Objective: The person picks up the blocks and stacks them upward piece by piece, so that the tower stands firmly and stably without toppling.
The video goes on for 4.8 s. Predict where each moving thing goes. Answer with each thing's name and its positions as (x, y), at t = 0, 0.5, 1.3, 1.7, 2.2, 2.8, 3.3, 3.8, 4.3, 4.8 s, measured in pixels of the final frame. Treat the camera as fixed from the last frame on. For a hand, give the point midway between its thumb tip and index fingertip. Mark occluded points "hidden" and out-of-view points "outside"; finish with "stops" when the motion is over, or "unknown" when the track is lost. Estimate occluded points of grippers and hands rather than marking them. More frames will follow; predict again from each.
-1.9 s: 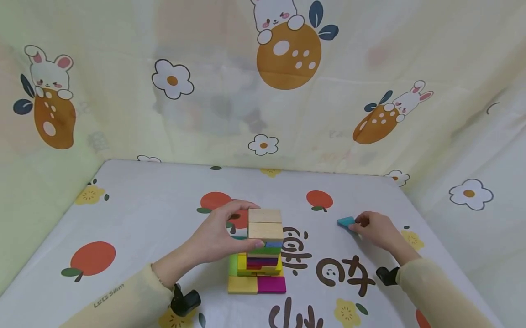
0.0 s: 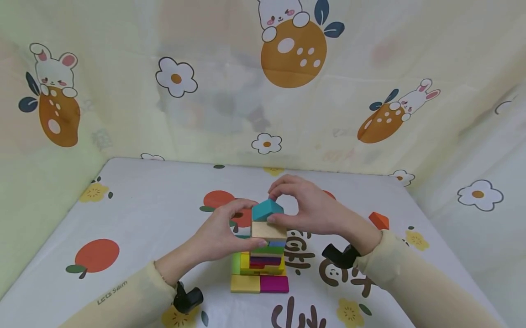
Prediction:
orange triangular block: (379, 220) (379, 221) (379, 222) (376, 224) (372, 226) (352, 208) (284, 225) (275, 229) (270, 229) (270, 228)
right hand: (279, 212) (308, 188) (392, 219) (388, 221) (382, 228) (363, 214) (301, 227) (290, 230) (287, 230) (276, 218)

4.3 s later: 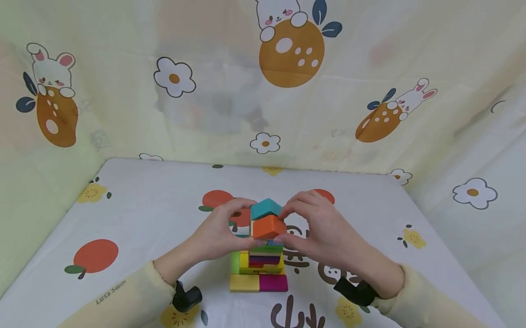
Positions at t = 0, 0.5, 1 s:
right hand: (286, 229) (275, 218) (269, 219)

